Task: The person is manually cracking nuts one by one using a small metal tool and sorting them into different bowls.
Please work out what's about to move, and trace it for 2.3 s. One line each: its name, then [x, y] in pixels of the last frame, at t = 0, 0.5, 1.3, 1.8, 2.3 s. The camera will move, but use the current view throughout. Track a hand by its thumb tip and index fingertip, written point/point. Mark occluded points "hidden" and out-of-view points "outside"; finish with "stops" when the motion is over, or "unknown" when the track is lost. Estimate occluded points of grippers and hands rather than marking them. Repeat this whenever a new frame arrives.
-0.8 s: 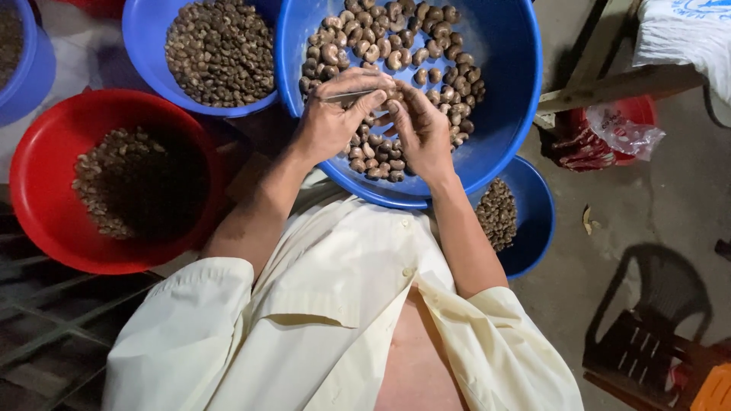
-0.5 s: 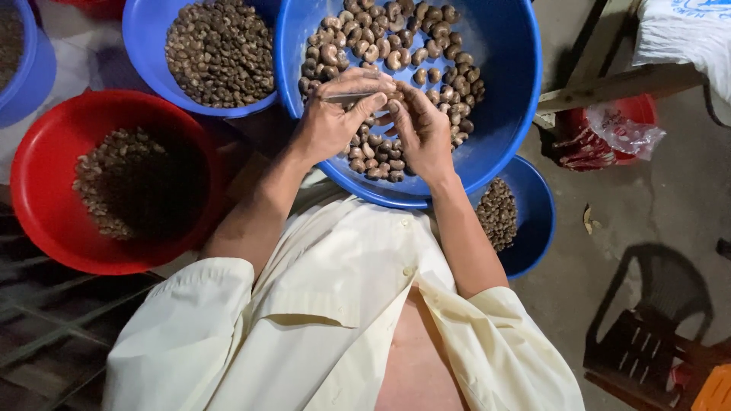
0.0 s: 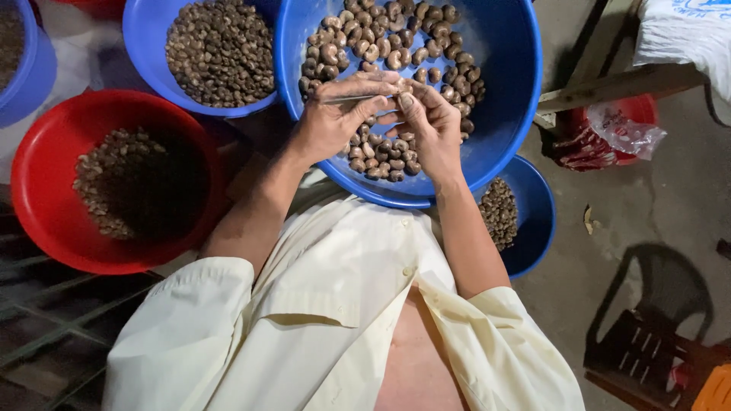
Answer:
left hand: [385, 104]/[396, 91] [384, 103]/[393, 92] [383, 95]/[388, 84] [379, 88]/[387, 73] [377, 88]/[385, 73]
right hand: [406, 98]/[398, 83] [398, 103]/[394, 85] [541, 176]/[546, 175] [462, 111]/[464, 89] [387, 101]/[384, 70]

